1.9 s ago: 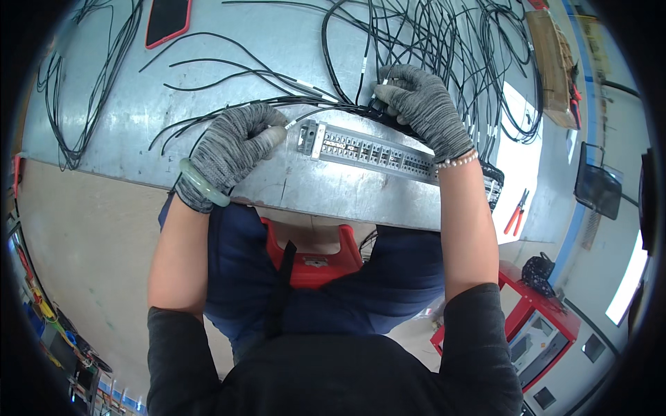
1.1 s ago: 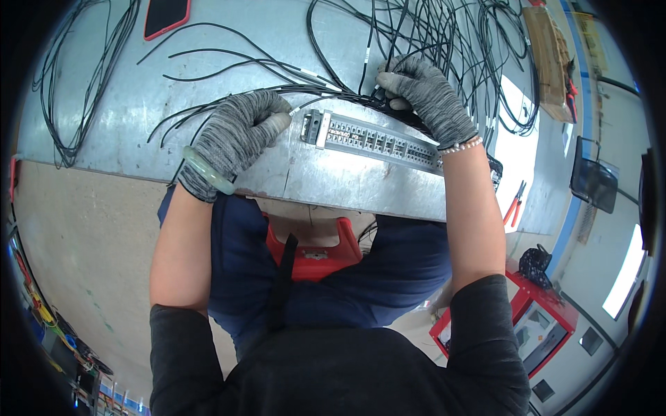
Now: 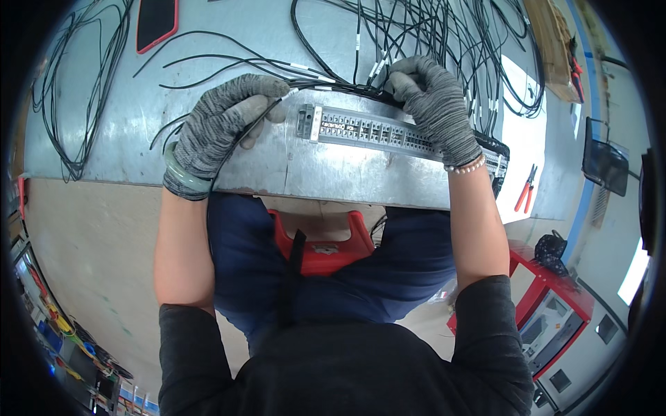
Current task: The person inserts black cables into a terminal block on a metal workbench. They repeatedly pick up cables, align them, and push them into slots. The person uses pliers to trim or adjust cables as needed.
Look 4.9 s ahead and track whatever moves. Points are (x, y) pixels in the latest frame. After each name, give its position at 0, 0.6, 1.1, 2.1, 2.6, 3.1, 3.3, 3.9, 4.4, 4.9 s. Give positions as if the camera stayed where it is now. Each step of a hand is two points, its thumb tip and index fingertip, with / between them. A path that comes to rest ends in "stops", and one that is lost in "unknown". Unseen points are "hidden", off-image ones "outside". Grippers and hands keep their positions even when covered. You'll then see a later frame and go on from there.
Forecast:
black cable bundle with white labels: (383, 96) (377, 93) (371, 94) (361, 90) (374, 93) (362, 92) stops
left hand: (270, 101)/(281, 88) (311, 36)/(311, 27) (314, 88)/(327, 67) (311, 82)/(305, 68) (378, 50)/(360, 31) (350, 62)/(340, 53) (341, 56)/(338, 41) (313, 82)/(311, 73) (329, 85)/(320, 80) (342, 74)/(327, 68)
right hand: (391, 77)/(392, 71) (380, 85)/(377, 82) (378, 87)/(376, 82) (371, 97)/(368, 82) stops

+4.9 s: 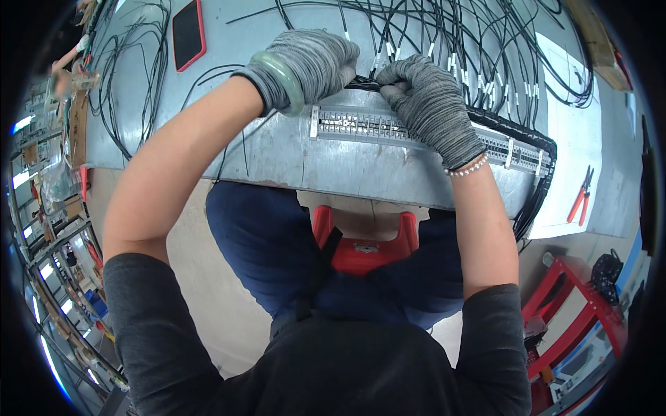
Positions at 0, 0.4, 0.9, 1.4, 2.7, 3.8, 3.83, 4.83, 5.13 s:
left hand: (350, 72)/(338, 67) (336, 81)/(330, 72) (348, 64)/(340, 50) (371, 55)/(360, 46) (357, 82)/(356, 68) (355, 81)/(357, 65) (354, 80)/(356, 65) (354, 74)/(352, 65) (340, 73)/(346, 63)

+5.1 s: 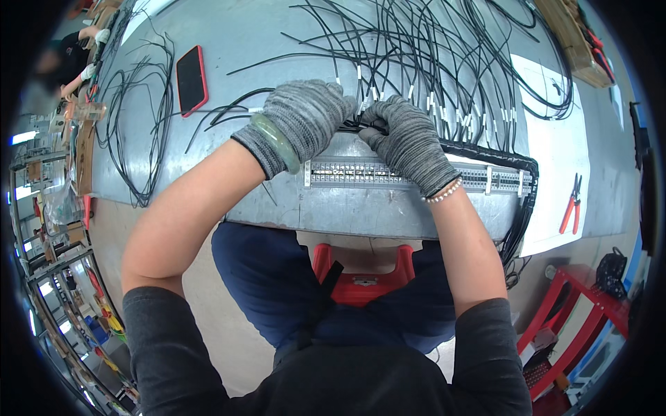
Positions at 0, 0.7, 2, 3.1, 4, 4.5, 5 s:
left hand: (330, 122)/(335, 112) (309, 166)/(310, 146) (345, 134)/(349, 113) (347, 126)/(342, 110) (346, 130)/(342, 120) (344, 134)/(342, 126) (348, 137)/(344, 116)

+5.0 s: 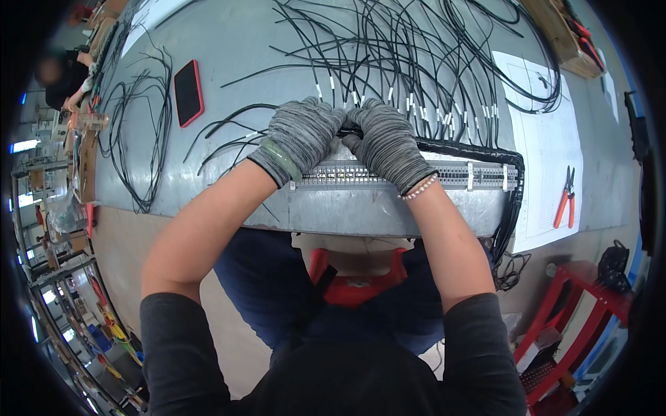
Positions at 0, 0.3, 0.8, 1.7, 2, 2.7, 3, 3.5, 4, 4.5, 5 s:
left hand: (334, 142)/(329, 122) (329, 136)/(327, 120) (331, 130)/(331, 117) (320, 115)/(320, 117) (324, 119)/(320, 119) (307, 117)/(310, 114) (325, 103)/(314, 104) (339, 102)/(317, 110) (319, 128)/(316, 120) (334, 121)/(315, 134) (318, 125)/(304, 112)

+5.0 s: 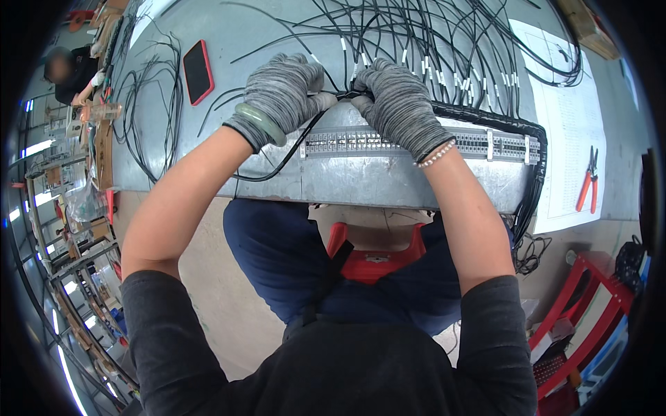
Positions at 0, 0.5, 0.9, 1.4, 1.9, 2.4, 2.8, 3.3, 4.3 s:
left hand: (328, 92)/(314, 81) (340, 102)/(330, 101) (334, 101)/(324, 96) (319, 89)/(325, 82) (334, 104)/(328, 96) (336, 112)/(333, 103) (335, 113)/(335, 106) (335, 111)/(334, 105) (332, 117)/(333, 97)
right hand: (358, 101)/(361, 83) (358, 100)/(363, 85) (358, 100)/(363, 82) (359, 105)/(363, 88) (360, 105)/(362, 93) (339, 74)/(341, 68) (339, 51)/(341, 62) (344, 58)/(355, 60) (349, 102)/(351, 93)

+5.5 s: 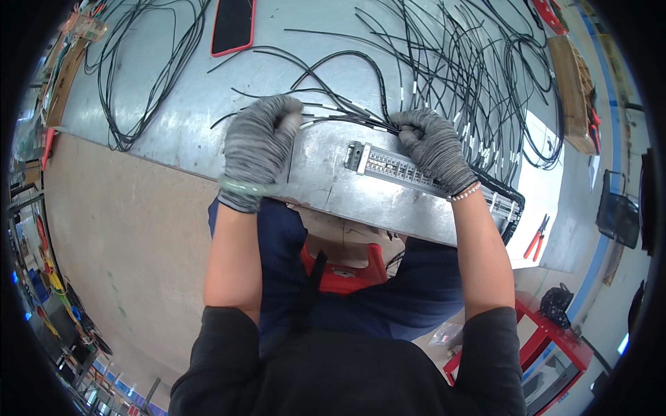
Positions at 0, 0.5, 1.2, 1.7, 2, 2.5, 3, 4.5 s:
left hand: (298, 119)/(295, 108) (305, 121)/(299, 113) (317, 103)/(319, 94) (325, 96)/(320, 90) (324, 104)/(332, 85) (346, 105)/(346, 96) (348, 89)/(340, 87) (386, 99)/(372, 92)

